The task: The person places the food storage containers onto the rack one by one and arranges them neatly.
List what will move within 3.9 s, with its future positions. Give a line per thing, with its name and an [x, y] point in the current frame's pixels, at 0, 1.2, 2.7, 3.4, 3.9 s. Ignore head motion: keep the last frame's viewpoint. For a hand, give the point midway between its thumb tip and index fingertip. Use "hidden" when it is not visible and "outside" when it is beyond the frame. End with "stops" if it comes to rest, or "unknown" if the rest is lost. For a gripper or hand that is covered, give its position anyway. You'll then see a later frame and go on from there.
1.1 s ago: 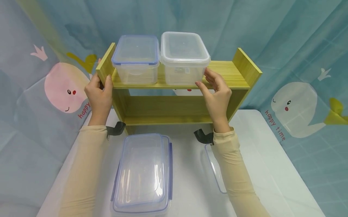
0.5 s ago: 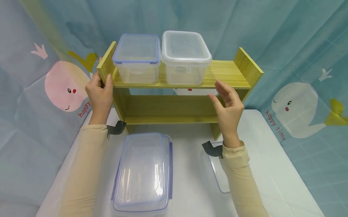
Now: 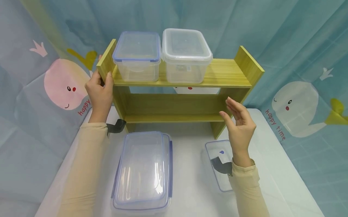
clear container with blue-rimmed lid and blue vent: [222, 165] [222, 165] [225, 164] [215, 164] [207, 164]
right hand: [222, 106] [244, 142] [237, 166] [226, 166] [215, 167]

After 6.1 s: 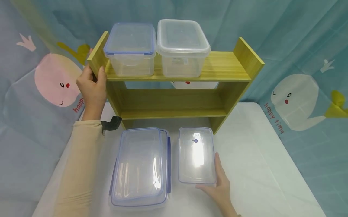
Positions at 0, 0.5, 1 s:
clear container with blue-rimmed lid and blue vent: [196, 157] [206, 144] [229, 125]
right hand: [204, 173] [216, 166] [234, 155]

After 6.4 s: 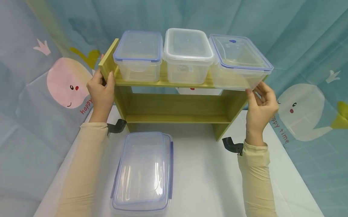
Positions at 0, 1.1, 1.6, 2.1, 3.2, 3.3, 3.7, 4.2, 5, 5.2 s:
right hand: [251, 83] [200, 146] [189, 155] [187, 159] [178, 178] [175, 180] [166, 186] [165, 186] [157, 191] [153, 189]

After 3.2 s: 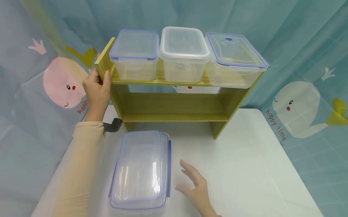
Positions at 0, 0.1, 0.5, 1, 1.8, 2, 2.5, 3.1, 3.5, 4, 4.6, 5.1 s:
clear rectangular container with pale blue lid: [138, 167] [138, 167] [138, 167] [138, 167] [138, 167] [138, 168] [140, 166] [148, 166] [148, 166] [151, 166] [154, 160] hidden
right hand: [176, 176] [172, 179] [164, 184] [163, 185] [154, 190] [151, 187] [151, 180] [164, 177] [159, 176] [162, 177] [166, 175] unknown

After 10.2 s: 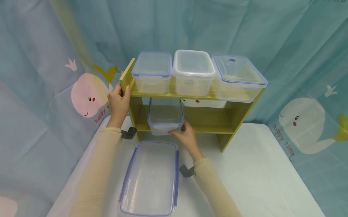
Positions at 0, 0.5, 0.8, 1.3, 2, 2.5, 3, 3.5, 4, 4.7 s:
clear rectangular container with pale blue lid: [166, 115] [164, 115] [162, 114] [159, 113] [157, 113] stops
right hand: [170, 126] [170, 125] [168, 125] [165, 124] [164, 124] [164, 125] [170, 132] [179, 154] [175, 177] [168, 190]

